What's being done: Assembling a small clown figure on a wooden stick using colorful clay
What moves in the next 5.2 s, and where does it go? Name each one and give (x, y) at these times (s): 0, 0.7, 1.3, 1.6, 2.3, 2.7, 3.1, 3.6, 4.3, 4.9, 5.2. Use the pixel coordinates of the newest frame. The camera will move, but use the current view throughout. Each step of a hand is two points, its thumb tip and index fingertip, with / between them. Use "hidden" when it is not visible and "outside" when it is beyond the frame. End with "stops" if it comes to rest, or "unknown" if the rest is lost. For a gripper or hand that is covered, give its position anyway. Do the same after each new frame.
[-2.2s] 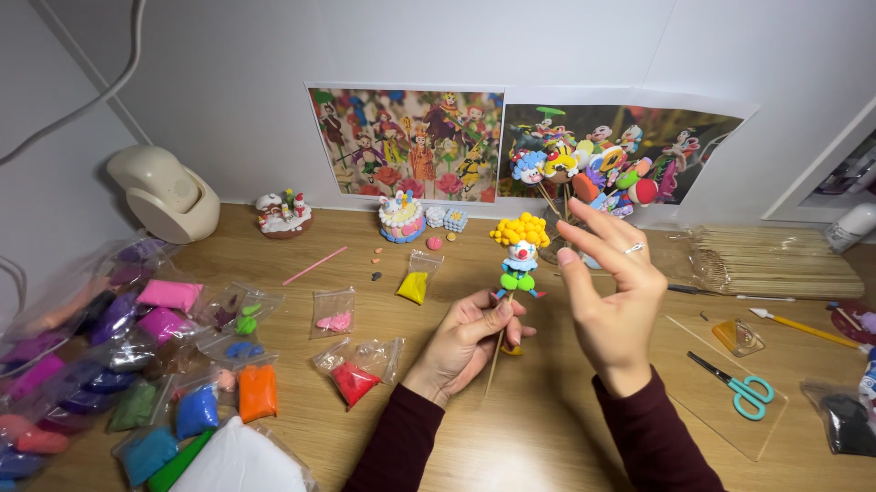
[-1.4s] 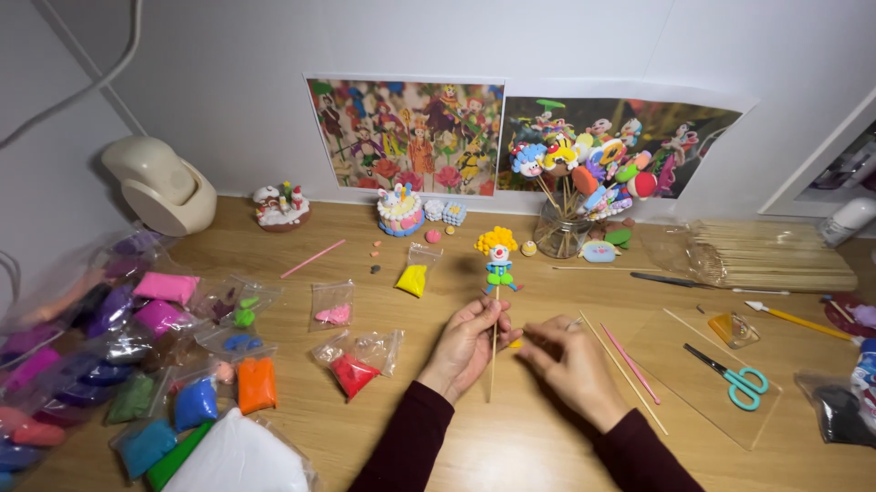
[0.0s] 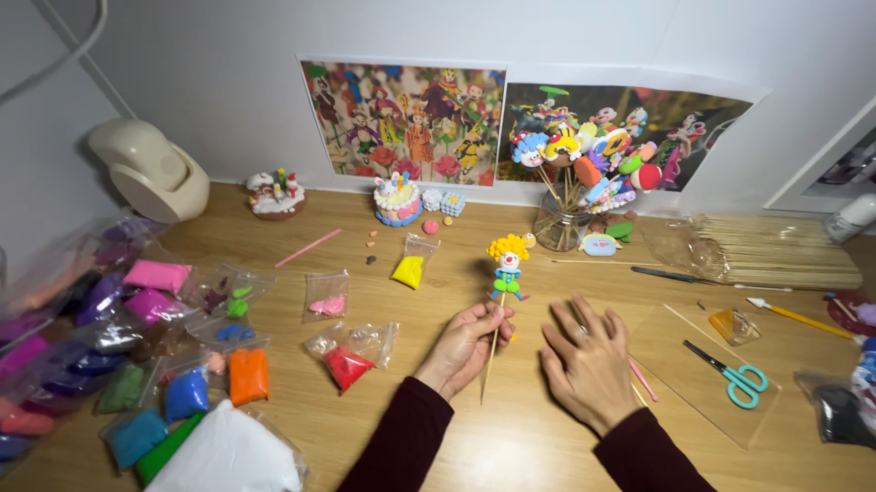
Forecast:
clay clown figure on a wooden stick: (508, 276) (507, 269) (507, 268) (517, 271) (534, 274) (536, 274) (532, 271) (528, 270) (501, 274) (518, 285) (519, 284)
left hand: (502, 312)/(506, 317) (501, 305)/(508, 310) (501, 302)/(510, 304) (508, 305)/(515, 308) (520, 307)/(525, 313) (521, 307)/(527, 315) (519, 304)/(526, 313) (518, 305)/(525, 314) (495, 306)/(503, 310) (511, 318)/(515, 322) (512, 316)/(517, 321)
right hand: (545, 350)/(542, 331) (557, 366)/(539, 342) (548, 350)/(534, 335) (544, 333)/(543, 332) (560, 247)/(564, 241) (562, 248)/(560, 244) (572, 263)/(564, 241) (584, 262)/(561, 243) (513, 354)/(509, 334) (539, 327)/(540, 326) (537, 333)/(530, 329)

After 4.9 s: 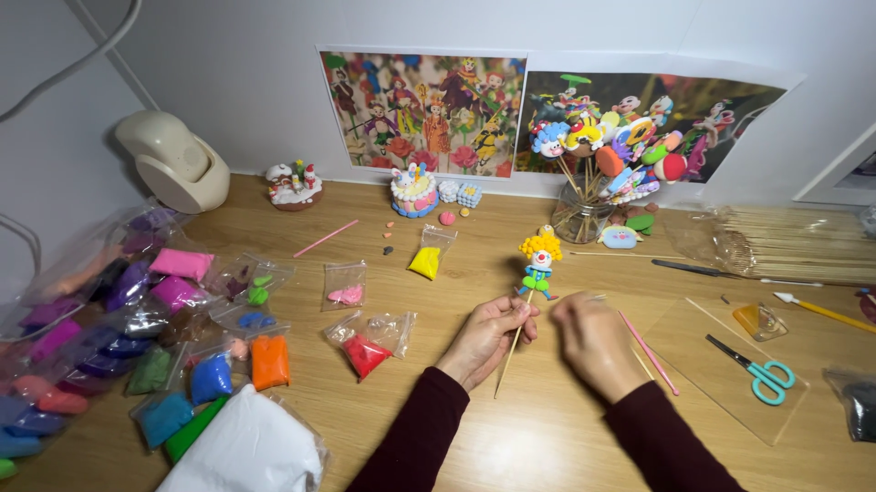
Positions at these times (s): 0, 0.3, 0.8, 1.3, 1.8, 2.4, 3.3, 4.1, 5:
clay clown figure on a wooden stick: (538, 273) (539, 272) (542, 273) (544, 275) (519, 261) (527, 275) (516, 276) (509, 281) (517, 290)
left hand: (530, 306)/(534, 310) (531, 304)/(536, 309) (532, 306)/(537, 311) (535, 308)/(538, 312) (515, 293)/(524, 296) (516, 314)/(522, 319) (508, 312)/(515, 311) (505, 316)/(513, 319) (508, 322)/(518, 326)
right hand: (558, 316)/(559, 315) (556, 322)/(549, 318) (540, 328)/(536, 326) (557, 314)/(558, 313) (562, 331)/(545, 321) (562, 346)/(553, 325) (558, 327)/(556, 310) (571, 312)/(572, 310) (539, 260)/(537, 246)

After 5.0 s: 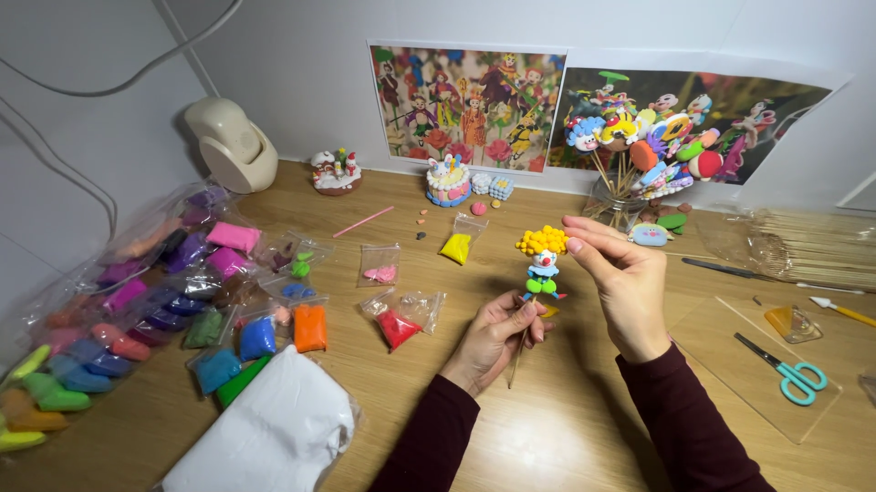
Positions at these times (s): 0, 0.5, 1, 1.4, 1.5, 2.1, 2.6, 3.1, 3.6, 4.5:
clay clown figure on a wooden stick: (543, 273) (544, 272) (539, 271) (534, 267) (531, 267) (546, 253) (559, 262) (567, 262) (563, 262) (549, 252)
left hand: (533, 303)/(542, 308) (535, 302)/(545, 306) (532, 301)/(541, 309) (526, 299)/(535, 305) (524, 299)/(533, 304) (541, 284)/(546, 288) (554, 294)/(555, 298) (561, 296)/(564, 297) (556, 295)/(557, 295) (543, 285)/(548, 288)
right hand: (568, 241)/(566, 228) (578, 254)/(567, 227) (566, 237)/(560, 234) (565, 256)/(562, 251) (546, 308)/(545, 288) (546, 314)/(544, 309) (560, 308)/(555, 308) (558, 308)/(558, 299) (587, 294)/(577, 294) (587, 303)/(589, 291)

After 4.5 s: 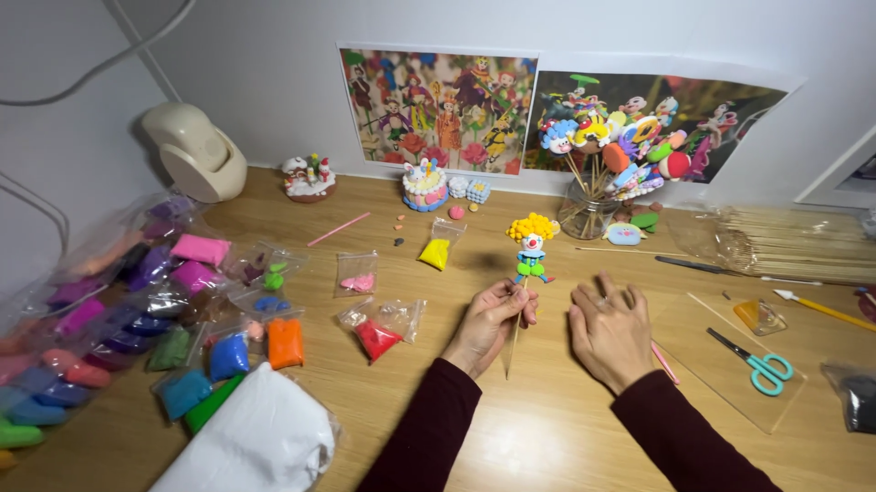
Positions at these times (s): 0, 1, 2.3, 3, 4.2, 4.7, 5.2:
clay clown figure on a wooden stick: (531, 257) (550, 267) (552, 265) (505, 249) (530, 262) (534, 264) (548, 278)
left hand: (526, 290)/(531, 293) (541, 299)/(545, 304) (541, 298)/(545, 303) (507, 281)/(516, 285) (525, 296)/(529, 297) (528, 299)/(530, 300) (538, 307)/(537, 311)
right hand: (570, 307)/(571, 294) (581, 208)/(575, 202) (593, 205)/(562, 185) (532, 320)/(529, 313) (541, 305)/(543, 307) (560, 318)/(552, 314) (572, 318)/(573, 308)

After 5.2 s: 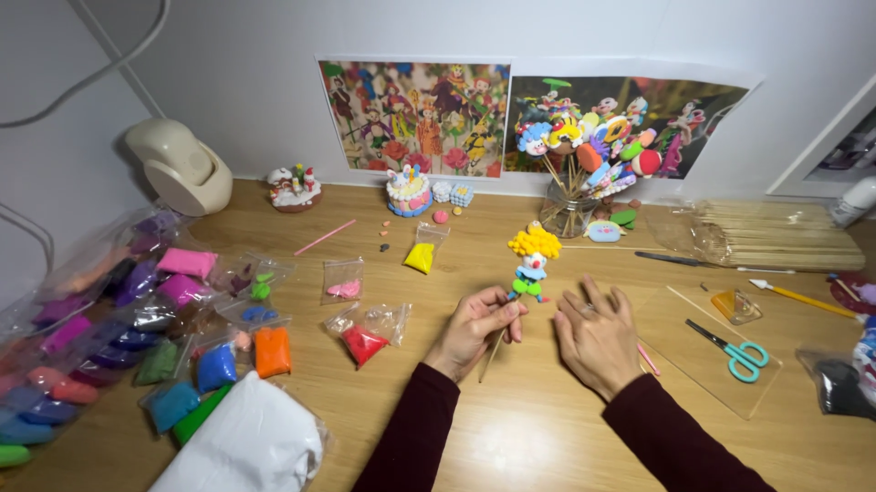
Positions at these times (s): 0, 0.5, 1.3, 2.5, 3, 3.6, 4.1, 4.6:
clay clown figure on a wooden stick: (530, 275) (526, 276) (524, 272) (521, 269) (521, 268) (523, 270) (513, 262) (531, 272)
left hand: (520, 305)/(520, 309) (503, 302)/(503, 304) (498, 296)/(501, 294) (496, 293)/(503, 296) (499, 295)/(504, 303) (503, 296)/(508, 304) (496, 293)/(501, 300) (515, 302)/(519, 308)
right hand: (556, 314)/(557, 304) (552, 318)/(552, 313) (567, 306)/(567, 304) (572, 262)/(552, 242) (571, 227)/(544, 211) (566, 216)/(529, 220) (548, 290)/(540, 281) (511, 319)/(513, 313)

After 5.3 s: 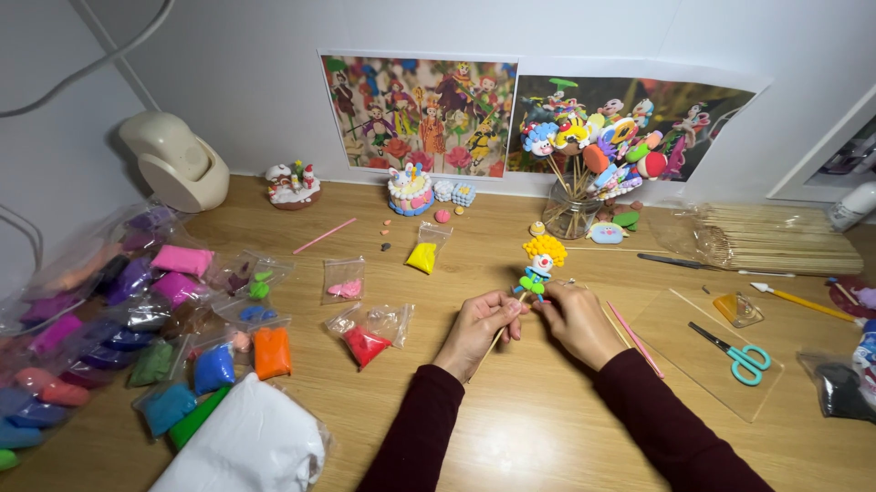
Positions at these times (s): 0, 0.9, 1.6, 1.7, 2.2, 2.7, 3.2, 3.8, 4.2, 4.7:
clay clown figure on a wooden stick: (537, 275) (551, 274) (551, 271) (552, 271) (549, 273) (548, 279) (565, 290) (566, 289) (542, 267) (525, 261)
small lump of orange-yellow clay: hidden hidden (598, 281) (566, 301) hidden hidden hidden hidden hidden hidden
left hand: (521, 303)/(524, 310) (536, 306)/(542, 311) (535, 303)/(541, 309) (535, 301)/(541, 307) (532, 303)/(533, 311) (532, 308)/(532, 315) (537, 316)/(532, 323) (539, 314)/(539, 324) (522, 299)/(528, 306) (511, 290)/(519, 297)
right hand: (541, 307)/(540, 304) (533, 315)/(537, 315) (600, 287)/(599, 274) (565, 306)/(566, 293) (519, 313)/(523, 317) (583, 278)/(581, 276) (630, 237)/(617, 228) (609, 239)/(591, 233) (622, 244)/(610, 232) (581, 249)/(579, 247)

